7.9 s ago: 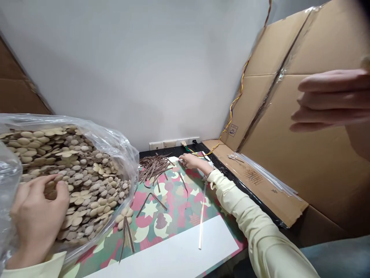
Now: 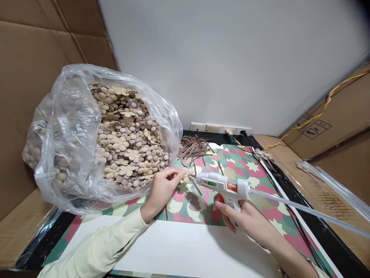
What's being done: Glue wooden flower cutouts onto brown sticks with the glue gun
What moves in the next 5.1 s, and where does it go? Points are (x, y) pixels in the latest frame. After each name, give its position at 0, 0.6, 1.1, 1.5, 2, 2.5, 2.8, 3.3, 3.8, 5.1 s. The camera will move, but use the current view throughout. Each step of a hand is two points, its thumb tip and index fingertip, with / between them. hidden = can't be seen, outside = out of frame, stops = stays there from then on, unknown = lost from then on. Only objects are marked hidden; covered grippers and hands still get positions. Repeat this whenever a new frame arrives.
wooden flower cutout: (188, 174) (189, 174) (189, 173) (188, 173) (187, 171) (189, 173) (188, 173) (187, 172) (185, 170) (171, 158)
left hand: (186, 172)/(186, 178) (186, 172)/(185, 178) (186, 172)/(185, 178) (184, 172)/(185, 174) (183, 169)/(183, 171) (185, 172)/(185, 178) (185, 172)/(185, 178) (184, 171)/(184, 174) (182, 168)/(182, 172) (166, 157)/(169, 155)
right hand: (218, 201)/(226, 222) (218, 201)/(224, 221) (218, 201)/(226, 221) (219, 203)/(231, 226) (219, 205)/(225, 222) (221, 202)/(227, 220) (221, 202)/(229, 222) (222, 203)/(233, 225) (223, 203)/(237, 225) unknown

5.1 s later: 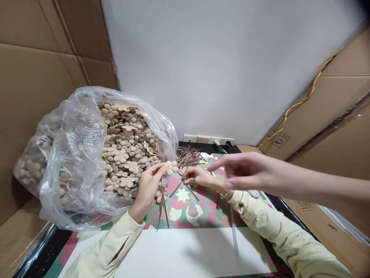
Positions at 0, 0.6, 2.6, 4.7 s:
wooden flower cutout: (171, 168) (173, 168) (169, 164) (144, 153)
left hand: (168, 167)/(169, 165) (170, 168)/(170, 166) (165, 163)/(162, 161) (141, 154)/(142, 149)

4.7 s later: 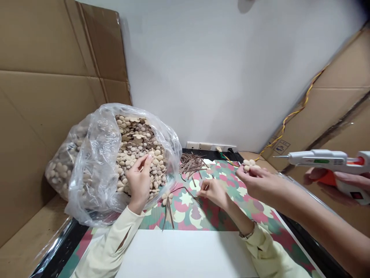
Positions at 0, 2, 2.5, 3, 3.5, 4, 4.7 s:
wooden flower cutout: (154, 158) (186, 185) (186, 183) (197, 187) (197, 191) (194, 195) (200, 194)
bent brown stick: hidden hidden (199, 200) (198, 199) (194, 200) (189, 202) (194, 202)
left hand: (151, 158)/(151, 154) (188, 184)/(187, 180) (190, 182)/(186, 181) unknown

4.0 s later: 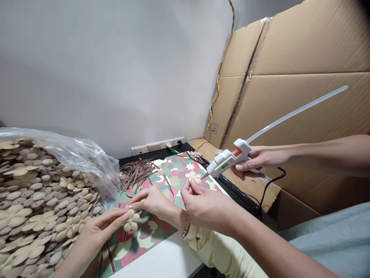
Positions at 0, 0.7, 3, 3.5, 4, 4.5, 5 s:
wooden flower cutout: (131, 220) (132, 220) (117, 206) (122, 209) (122, 210) (122, 208) (134, 205)
bent brown stick: (125, 234) (125, 235) (124, 221) (127, 220) (127, 221) (125, 222) (132, 224)
left hand: (129, 218)/(131, 212) (130, 219)/(132, 212) (113, 207)/(116, 203) (119, 209)/(124, 205) (120, 210)/(125, 207) (120, 210)/(125, 206) (123, 211)/(126, 209)

